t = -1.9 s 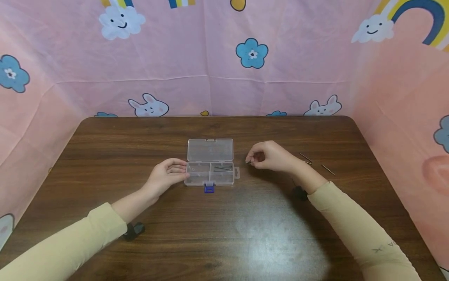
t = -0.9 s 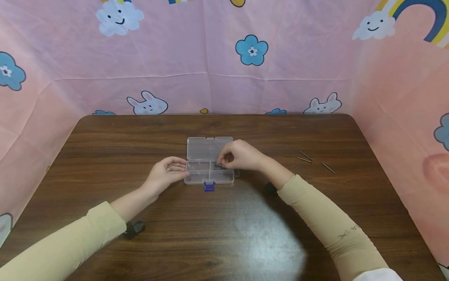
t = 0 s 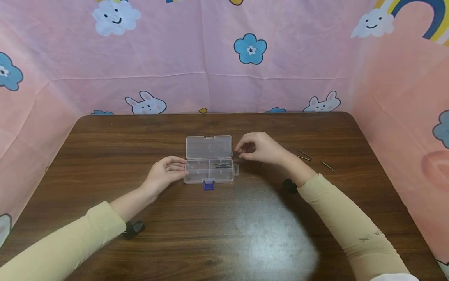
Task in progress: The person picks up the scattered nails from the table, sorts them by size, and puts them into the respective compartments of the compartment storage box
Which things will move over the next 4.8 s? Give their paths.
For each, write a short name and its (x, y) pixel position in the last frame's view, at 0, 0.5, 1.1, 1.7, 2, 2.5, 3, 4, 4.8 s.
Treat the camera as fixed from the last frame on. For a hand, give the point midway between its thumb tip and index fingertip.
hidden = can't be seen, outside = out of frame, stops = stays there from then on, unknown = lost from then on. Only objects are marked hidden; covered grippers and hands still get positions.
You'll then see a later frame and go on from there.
long steel nail: (305, 154) (305, 154) (305, 154) (305, 154) (304, 153) (304, 151) (295, 147) (248, 148) (227, 158)
right hand: (231, 154) (262, 144) (288, 144) (297, 149) (297, 152) (298, 152) (288, 147) (244, 149) (222, 157)

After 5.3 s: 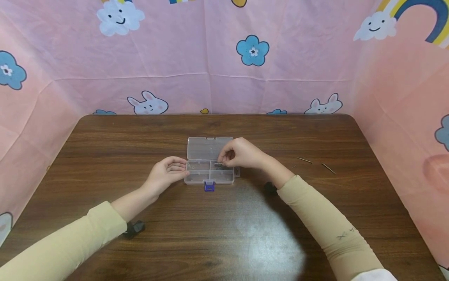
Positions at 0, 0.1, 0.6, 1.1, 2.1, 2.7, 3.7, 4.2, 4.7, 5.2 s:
long steel nail: (305, 160) (305, 160) (305, 160) (305, 160) (305, 160) (305, 160) (304, 159) (300, 157) (282, 153) (256, 152)
right hand: (215, 162) (215, 162) (215, 163) (237, 150) (282, 149) (293, 155) (295, 160) (292, 157) (275, 153) (249, 151)

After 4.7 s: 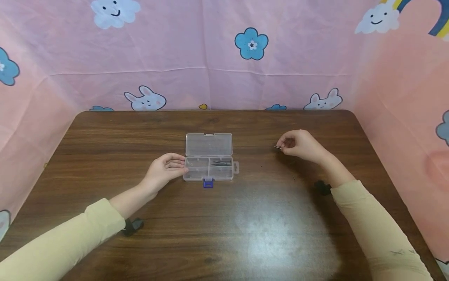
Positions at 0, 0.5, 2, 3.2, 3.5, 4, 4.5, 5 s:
long steel nail: (281, 148) (255, 148) (219, 160) hidden hidden hidden hidden hidden
right hand: (274, 149) (248, 147) (213, 159) (260, 145) (277, 145) (301, 149) (316, 154) (319, 161)

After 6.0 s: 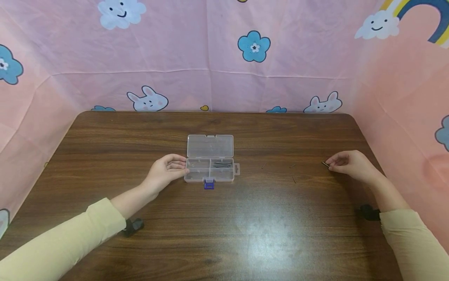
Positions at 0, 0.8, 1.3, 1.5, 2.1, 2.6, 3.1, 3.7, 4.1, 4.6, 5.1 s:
long steel nail: (328, 165) (322, 163) (305, 158) (299, 157) (276, 152) (256, 150) (237, 150) (222, 158) (219, 161) (219, 162) hidden
right hand: (320, 166) (315, 163) (298, 158) (293, 157) (271, 152) (250, 150) (231, 150) (216, 157) stops

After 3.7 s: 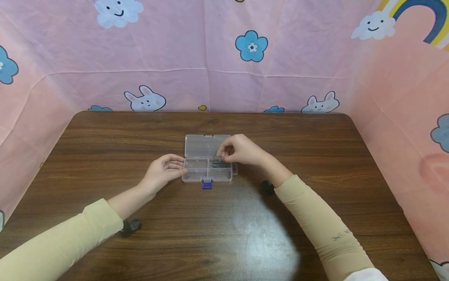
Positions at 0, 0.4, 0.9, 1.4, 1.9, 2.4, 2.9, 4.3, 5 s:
small thin nail: hidden hidden hidden hidden hidden hidden (260, 165) (250, 164) (226, 166)
right hand: (214, 157) (212, 159) (212, 160) (214, 158) (231, 154) (246, 160) (251, 164) (244, 162) (220, 165)

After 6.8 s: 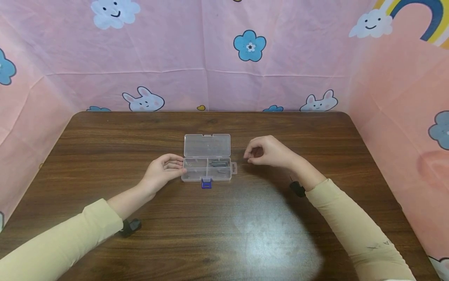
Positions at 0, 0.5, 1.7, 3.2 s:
right hand: (240, 160) (260, 157) (284, 166) (280, 162)

